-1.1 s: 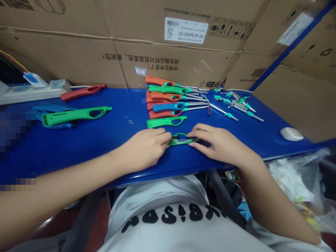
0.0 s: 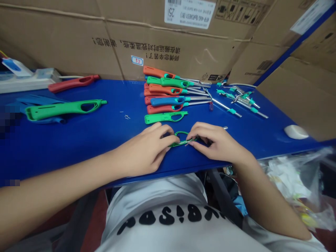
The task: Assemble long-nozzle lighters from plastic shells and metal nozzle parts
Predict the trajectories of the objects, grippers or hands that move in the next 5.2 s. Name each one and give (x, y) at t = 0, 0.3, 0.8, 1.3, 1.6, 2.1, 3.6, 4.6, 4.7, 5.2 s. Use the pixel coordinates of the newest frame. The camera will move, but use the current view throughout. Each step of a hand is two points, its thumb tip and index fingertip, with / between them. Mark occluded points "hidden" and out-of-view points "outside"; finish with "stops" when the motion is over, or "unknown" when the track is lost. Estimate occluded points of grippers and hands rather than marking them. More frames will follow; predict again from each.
green lighter shell with metal nozzle: (180, 140) (181, 140) (181, 140) (179, 140) (181, 139) (185, 138) (189, 137) (177, 141) stops
small teal plastic trigger: hidden hidden hidden hidden hidden (234, 97) (199, 125) (179, 139) stops
left hand: (169, 147)/(180, 144) (169, 147)/(178, 146) (167, 149)/(177, 146) (167, 149)/(177, 146) (166, 148)/(177, 145) (168, 148)/(182, 141) (184, 141)/(182, 140) (177, 146)/(176, 139) stops
right hand: (191, 143)/(187, 142) (192, 144)/(187, 144) (191, 147)/(185, 144) (187, 152)/(182, 146) (213, 118)/(208, 113) (235, 100)/(230, 98) (201, 129)/(199, 121) (187, 140)/(184, 142) stops

